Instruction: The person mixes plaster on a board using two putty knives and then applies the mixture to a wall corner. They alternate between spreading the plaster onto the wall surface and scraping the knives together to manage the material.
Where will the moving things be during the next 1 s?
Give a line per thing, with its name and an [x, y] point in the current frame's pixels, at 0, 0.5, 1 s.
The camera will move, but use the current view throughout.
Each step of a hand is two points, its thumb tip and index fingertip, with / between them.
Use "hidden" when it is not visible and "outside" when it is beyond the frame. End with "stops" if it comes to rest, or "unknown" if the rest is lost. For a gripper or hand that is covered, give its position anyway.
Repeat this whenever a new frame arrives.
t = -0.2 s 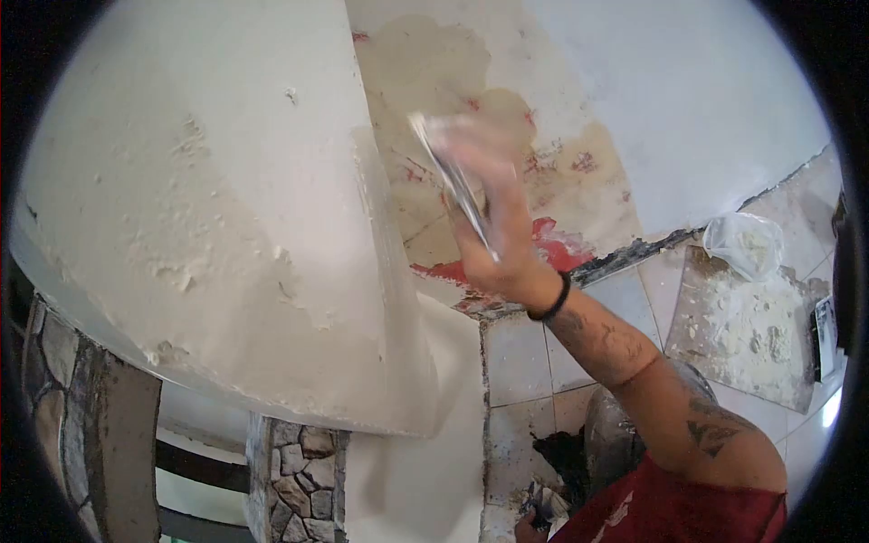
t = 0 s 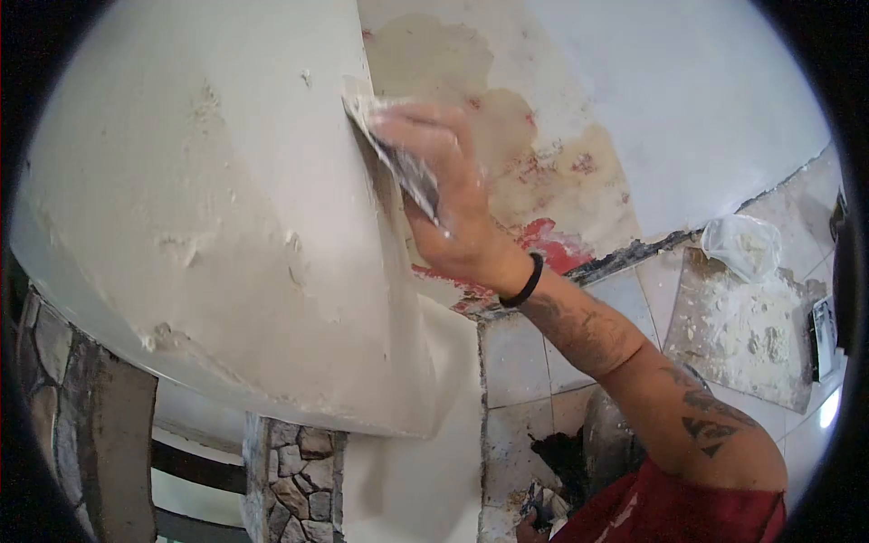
metal putty knife: [398, 163] [462, 375] [610, 371]
plaster-smeared dark putty knife: [543, 508] [547, 466] [557, 405]
left hand: [534, 502]/[539, 496] [538, 471]/[543, 465] [549, 415]/[537, 402]
right hand: [399, 184]/[378, 130] [488, 390]/[458, 373] [635, 390]/[615, 347]

